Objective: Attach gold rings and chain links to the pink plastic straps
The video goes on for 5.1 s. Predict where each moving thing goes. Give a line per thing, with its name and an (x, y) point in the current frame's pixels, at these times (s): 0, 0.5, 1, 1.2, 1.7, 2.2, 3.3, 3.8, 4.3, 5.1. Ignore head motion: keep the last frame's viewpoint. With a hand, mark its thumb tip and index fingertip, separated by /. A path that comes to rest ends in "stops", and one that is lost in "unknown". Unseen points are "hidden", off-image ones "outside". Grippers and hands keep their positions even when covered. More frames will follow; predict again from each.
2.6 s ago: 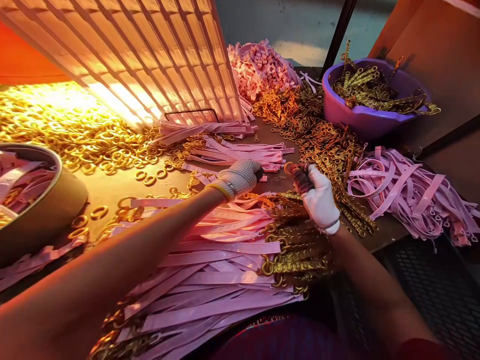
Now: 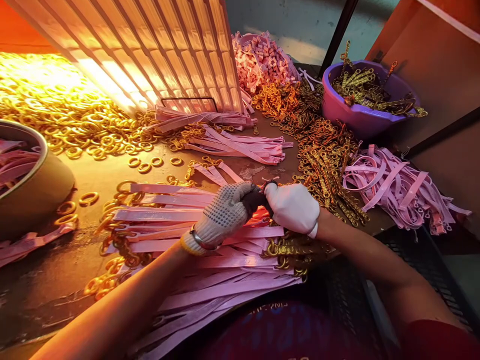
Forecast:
gold chain link: (271, 186) (292, 193) (299, 196) (299, 196) hidden hidden hidden hidden hidden hidden
pink plastic strap: (229, 174) (225, 191) hidden hidden hidden hidden hidden hidden hidden hidden
gold ring: (265, 184) (280, 190) hidden hidden hidden hidden hidden hidden hidden hidden
gold chain link: hidden hidden hidden (323, 157) (275, 187) (285, 183) (273, 181) (267, 182) (265, 186) (270, 185)
gold ring: hidden hidden hidden (250, 187) (267, 194) (279, 180) (264, 181) (260, 185) (256, 189) (257, 190)
pink plastic strap: hidden hidden hidden hidden hidden hidden (208, 177) (224, 183) (209, 179) (219, 181)
right hand: (271, 197)/(269, 197) (284, 203)/(288, 200) (327, 161)/(325, 158) (326, 159)/(326, 155) (271, 203)/(266, 197) (276, 196)/(281, 195) (277, 201)/(268, 193) (267, 198)/(259, 192) (269, 202)/(262, 198) (275, 203)/(266, 201)

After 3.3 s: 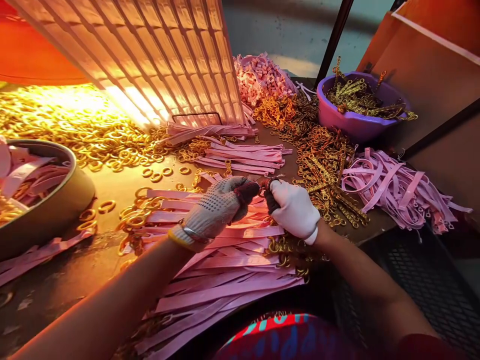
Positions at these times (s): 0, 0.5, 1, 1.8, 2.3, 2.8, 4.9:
gold chain link: (273, 183) (267, 184) (266, 189) (270, 188) (278, 194) (298, 198) hidden
gold ring: (265, 184) (261, 188) (257, 192) (258, 192) (267, 196) hidden hidden
pink plastic strap: (214, 180) (227, 186) (214, 182) (223, 185) (245, 198) hidden hidden
gold ring: hidden hidden hidden hidden hidden (210, 197) (295, 171)
left hand: (261, 187)/(249, 199) (268, 210)/(258, 219) (252, 193)/(245, 207) (257, 202)/(259, 210) (236, 192)/(235, 198) (219, 166)/(237, 182) (275, 176)/(274, 174)
right hand: (277, 202)/(269, 195) (268, 200)/(260, 194) (269, 204)/(263, 200) (275, 204)/(267, 202) (275, 211)/(272, 207) (317, 192)/(311, 191) (299, 180)/(290, 172)

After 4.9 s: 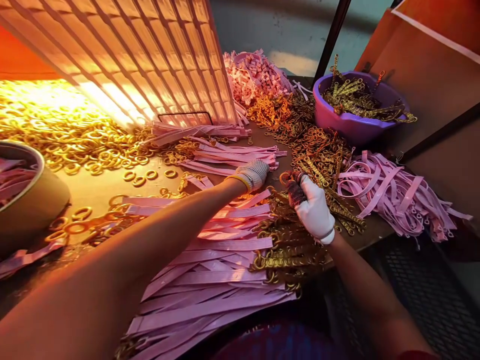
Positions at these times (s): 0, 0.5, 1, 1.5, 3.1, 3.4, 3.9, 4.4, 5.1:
gold chain link: (297, 178) (267, 185) (266, 190) (266, 199) (293, 205) (293, 205) hidden hidden hidden
gold ring: (286, 178) (256, 186) (253, 194) (253, 204) hidden hidden hidden hidden hidden
pink plastic strap: (214, 170) (242, 181) (217, 184) (218, 189) (246, 207) hidden hidden hidden hidden
gold chain link: hidden hidden hidden hidden hidden hidden (278, 189) (269, 204) (273, 199)
gold ring: hidden hidden hidden hidden hidden hidden (242, 209) (250, 216) (264, 197)
left hand: (269, 181)/(267, 179) (233, 181)/(231, 197) (245, 213)/(244, 224) (244, 216)/(243, 228) unknown
right hand: (290, 188)/(281, 180) (267, 207)/(255, 199) (267, 212)/(259, 205) (261, 223)/(258, 216) (311, 164)/(310, 162) (313, 163)/(309, 163) (268, 200)/(263, 194) (260, 229)/(258, 229) (264, 218)/(267, 220)

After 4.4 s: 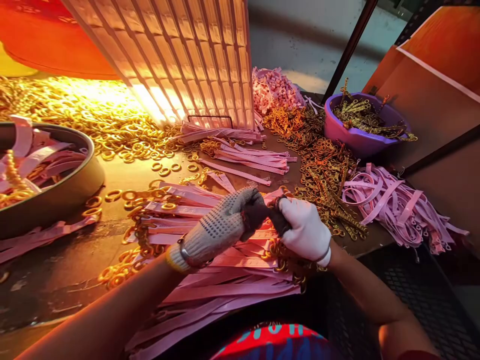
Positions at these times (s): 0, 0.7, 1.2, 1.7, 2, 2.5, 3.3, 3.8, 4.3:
gold chain link: (279, 203) (283, 198) (289, 187) (290, 183) (276, 187) (273, 186) (276, 192) (278, 197) (299, 207)
gold ring: (269, 206) (282, 191) (294, 177) (291, 179) (277, 184) (270, 183) (273, 194) hidden hidden
pink plastic strap: (235, 172) (235, 172) (235, 169) (235, 166) (273, 184) (265, 181) (246, 181) (267, 195) (254, 194)
left hand: (267, 207)/(258, 214) (284, 191)/(279, 191) (289, 170)/(286, 176) (275, 179)/(271, 183) (279, 182)/(268, 194) (268, 181)/(256, 193) (270, 202)/(267, 211) (257, 194)/(254, 203) (227, 171)/(235, 169)
right hand: (276, 219)/(274, 220) (282, 209)/(282, 212) (294, 186)/(289, 190) (297, 192)/(289, 181) (284, 202)/(280, 195) (279, 201)/(272, 194) (284, 208)/(277, 201) (280, 209)/(277, 205) (311, 171)/(311, 169)

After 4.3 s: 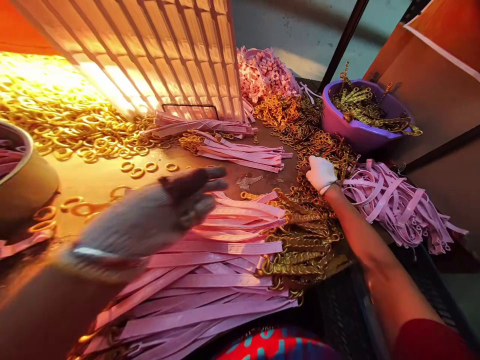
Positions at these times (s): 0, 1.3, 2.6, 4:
gold chain link: hidden (273, 195) (294, 181) (270, 195)
gold ring: hidden (258, 208) (287, 179) (259, 203)
pink plastic strap: hidden hidden (269, 170) (208, 188)
left hand: (208, 177)/(219, 174) (259, 212)/(249, 184) (269, 158)/(266, 167) (251, 209)/(251, 220)
right hand: (309, 169)/(309, 167) (269, 217)/(260, 202) (295, 200)/(284, 186) (267, 212)/(266, 205)

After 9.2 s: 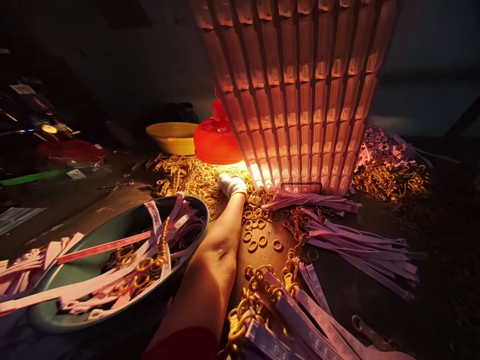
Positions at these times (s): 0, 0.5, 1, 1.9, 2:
handful of gold rings: (227, 184) (235, 202) (269, 224) (350, 338) outside
left hand: (244, 171)/(241, 171) (247, 164)/(248, 163) (274, 198)/(276, 201) (368, 300)/(363, 313) (405, 336)/(388, 338)

